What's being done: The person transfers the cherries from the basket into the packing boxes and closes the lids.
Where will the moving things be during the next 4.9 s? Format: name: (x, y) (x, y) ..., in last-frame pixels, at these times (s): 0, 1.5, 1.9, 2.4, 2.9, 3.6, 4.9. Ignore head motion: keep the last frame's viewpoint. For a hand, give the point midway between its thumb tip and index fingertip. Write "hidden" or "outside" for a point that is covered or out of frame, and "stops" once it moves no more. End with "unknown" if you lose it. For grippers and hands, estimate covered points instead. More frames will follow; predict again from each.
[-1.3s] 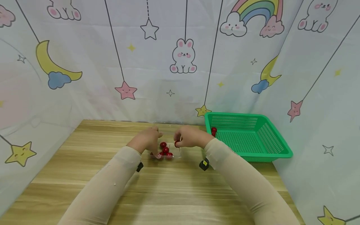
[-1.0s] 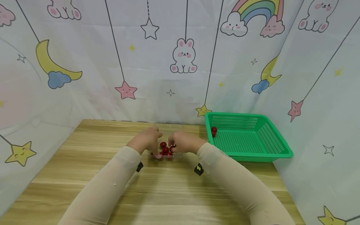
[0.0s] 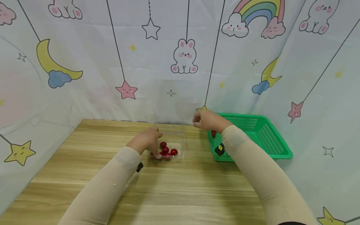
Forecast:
red cherry: (214, 132) (214, 130) (217, 125) (209, 117) (185, 131) (172, 147) (172, 145)
right hand: (190, 125) (212, 131) (213, 128) (203, 120) (181, 133) (170, 146) (211, 125)

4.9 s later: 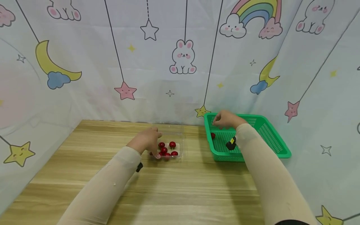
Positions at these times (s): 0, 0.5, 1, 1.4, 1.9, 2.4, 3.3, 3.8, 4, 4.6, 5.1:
red cherry: (213, 136) (213, 136) (214, 135) (216, 129) (196, 122) (170, 141) (172, 146) stops
left hand: (159, 144) (159, 144) (159, 144) (159, 144) (159, 144) (159, 144) (150, 133) (147, 135) (148, 135) (148, 133) (148, 128)
right hand: (209, 125) (207, 133) (207, 135) (210, 129) (192, 124) (169, 143) (177, 130) (179, 132) stops

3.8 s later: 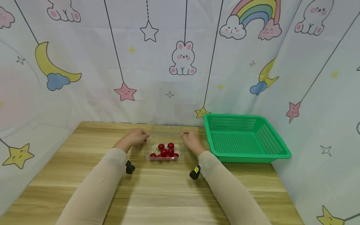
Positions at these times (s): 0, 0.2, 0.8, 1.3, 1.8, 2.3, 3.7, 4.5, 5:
clear plastic clamshell box: (165, 146) (165, 147) (164, 146) (164, 142) (165, 142) (167, 141) stops
left hand: (147, 136) (148, 136) (148, 134) (148, 129) (146, 123) (149, 127) (150, 136) stops

